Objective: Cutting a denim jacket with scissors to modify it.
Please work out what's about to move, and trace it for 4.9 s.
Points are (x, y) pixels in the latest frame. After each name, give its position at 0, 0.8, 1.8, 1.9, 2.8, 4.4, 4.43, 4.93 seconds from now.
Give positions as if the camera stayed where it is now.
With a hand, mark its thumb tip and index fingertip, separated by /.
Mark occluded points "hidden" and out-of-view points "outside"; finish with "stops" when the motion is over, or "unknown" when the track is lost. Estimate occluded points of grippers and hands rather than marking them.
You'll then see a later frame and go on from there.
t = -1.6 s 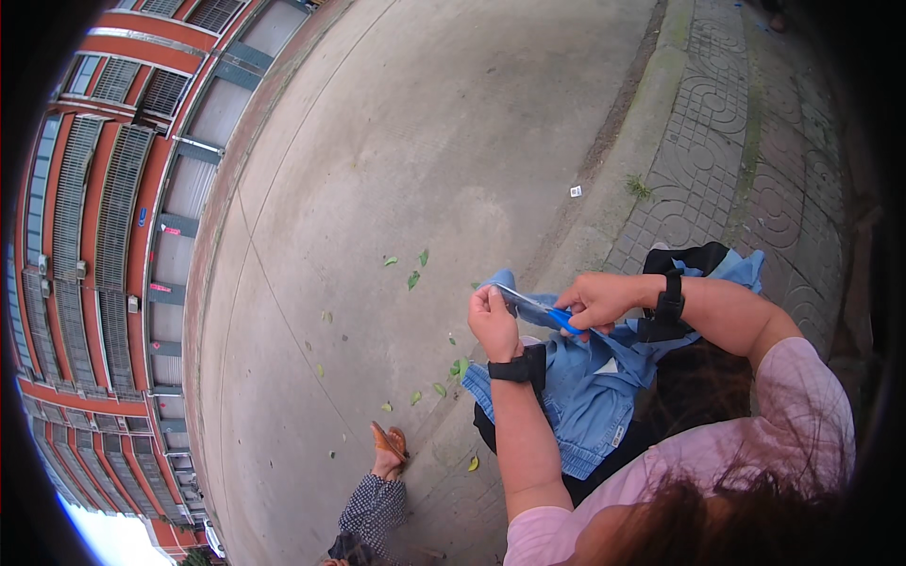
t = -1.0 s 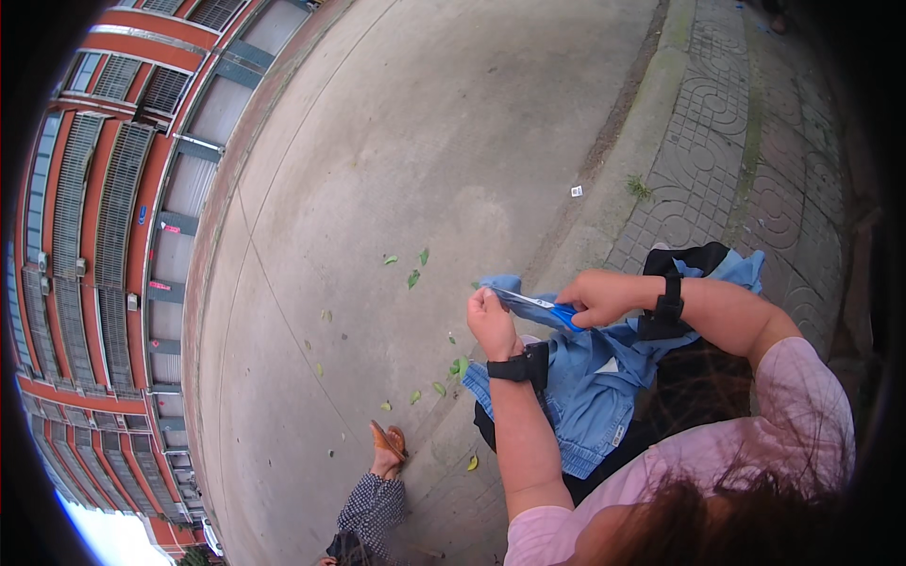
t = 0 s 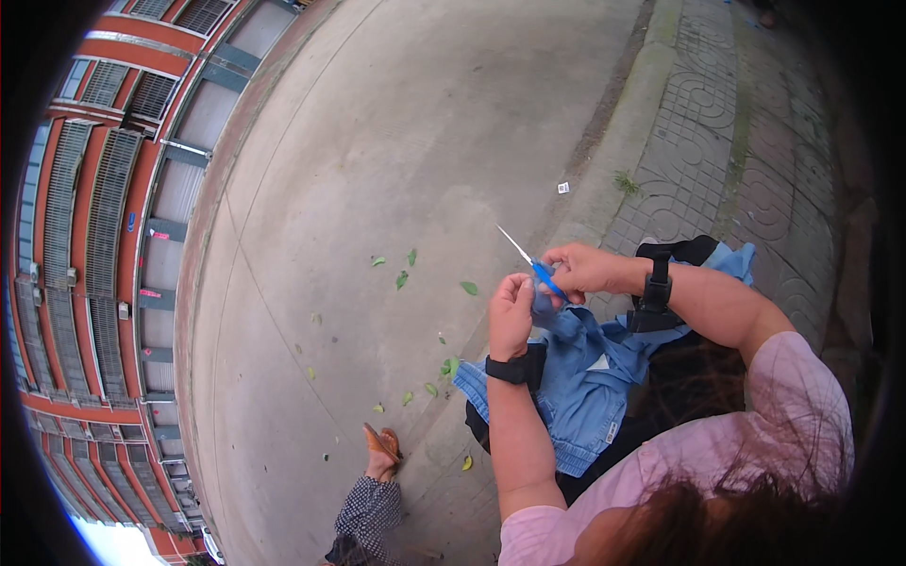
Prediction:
blue-handled scissors: (534, 265) (552, 205) (550, 209) (550, 210) (553, 201) (546, 207) stops
left hand: (529, 281)/(535, 281) (525, 279)/(531, 281) (517, 280)/(521, 278) (517, 280)/(520, 278) (515, 295)/(506, 289) (499, 281)/(499, 276) (499, 281)/(499, 276) (520, 285)/(514, 279)
right hand: (547, 286)/(546, 287) (550, 225)/(555, 227) (549, 233)/(550, 228) (548, 233)/(550, 229) (550, 227)/(548, 217) (545, 230)/(537, 223) stops

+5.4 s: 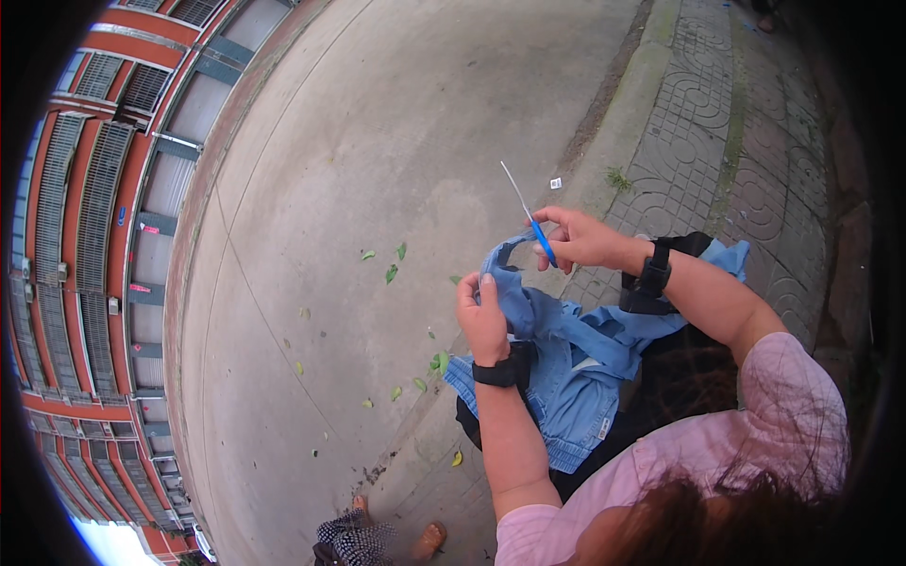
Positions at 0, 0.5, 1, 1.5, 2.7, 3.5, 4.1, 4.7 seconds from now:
blue-handled scissors: (532, 222) (530, 275) (529, 278) (530, 274) stops
left hand: (487, 278)/(487, 274) (470, 281)/(475, 273) stops
right hand: (538, 250)/(531, 231) (559, 297)/(540, 270) (563, 299)/(545, 273) (562, 295)/(546, 268) stops

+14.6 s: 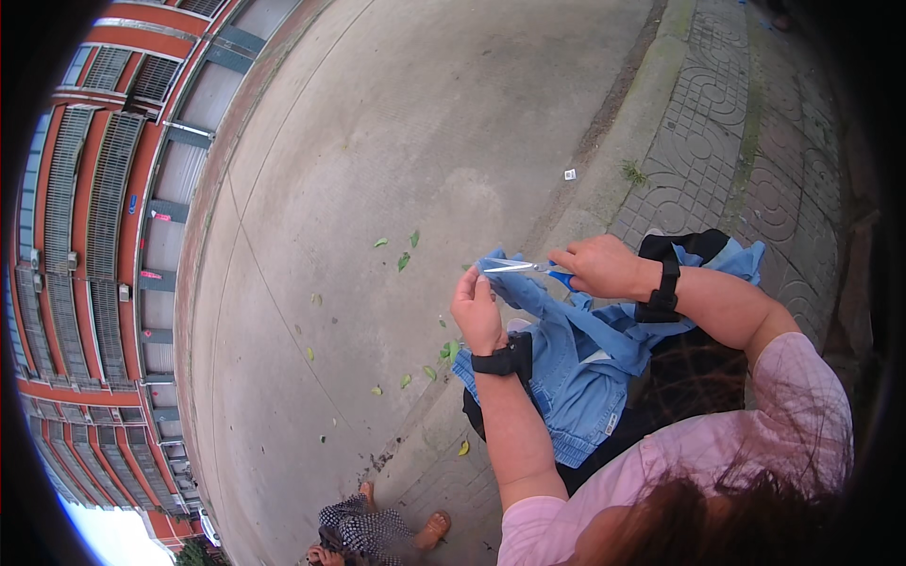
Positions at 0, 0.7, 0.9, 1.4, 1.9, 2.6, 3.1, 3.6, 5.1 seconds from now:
blue-handled scissors: (544, 267) (545, 269) (542, 263) (535, 260) (526, 273) (524, 266) (526, 233) (526, 231) (538, 234)
left hand: (484, 278)/(481, 264) (484, 277)/(481, 264) (487, 276)/(485, 264) (510, 276)/(512, 269) (529, 278)/(533, 273) (538, 277)/(537, 266) (512, 272)/(514, 269) (487, 275)/(496, 278) (537, 277)/(532, 268)
right hand: (574, 283)/(562, 263) (578, 284)/(559, 261) (574, 281)/(559, 260) (567, 285)/(550, 251) (549, 297)/(536, 279) (546, 293)/(534, 276) (546, 262)/(530, 245) (545, 260)/(538, 241) (553, 259)/(537, 252)

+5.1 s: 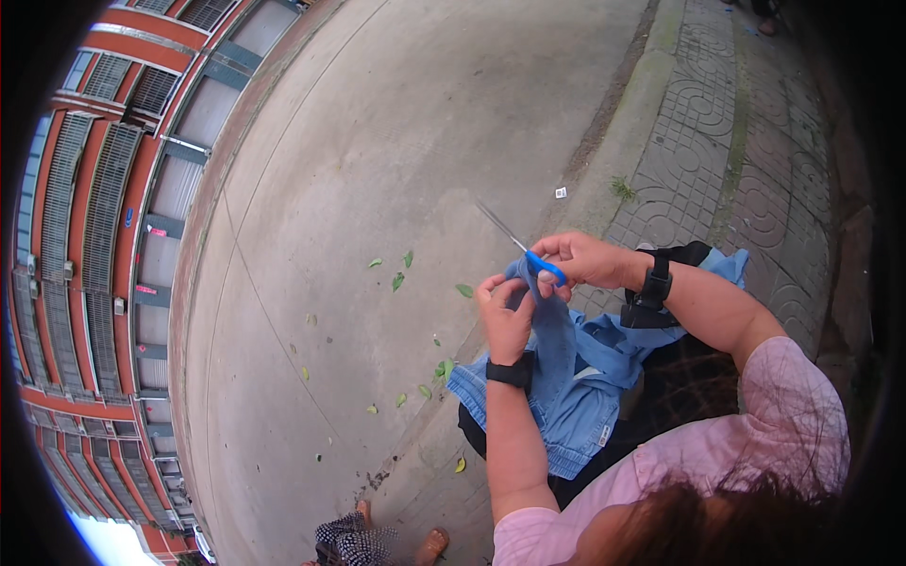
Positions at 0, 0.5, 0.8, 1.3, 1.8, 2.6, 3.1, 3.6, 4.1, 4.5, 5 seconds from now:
blue-handled scissors: (528, 253) (531, 241) (533, 239) (534, 240) (526, 261) (529, 267) (524, 297) (527, 300) (525, 289) (525, 301) (525, 305)
left hand: (529, 295)/(524, 286) (487, 292)/(490, 291) (493, 294)/(495, 286) (499, 301)/(506, 293) (492, 293)/(499, 288) (490, 286)/(495, 284) (460, 296)/(467, 294) stops
right hand: (543, 277)/(528, 270) (543, 269)/(534, 255) (544, 267)/(537, 252) (544, 269)/(540, 252) (550, 286)/(544, 260) (556, 289)/(544, 264) (554, 316)/(541, 296) (553, 317)/(536, 296) (551, 311)/(541, 293) (552, 319)/(542, 302) (553, 320)/(545, 303)

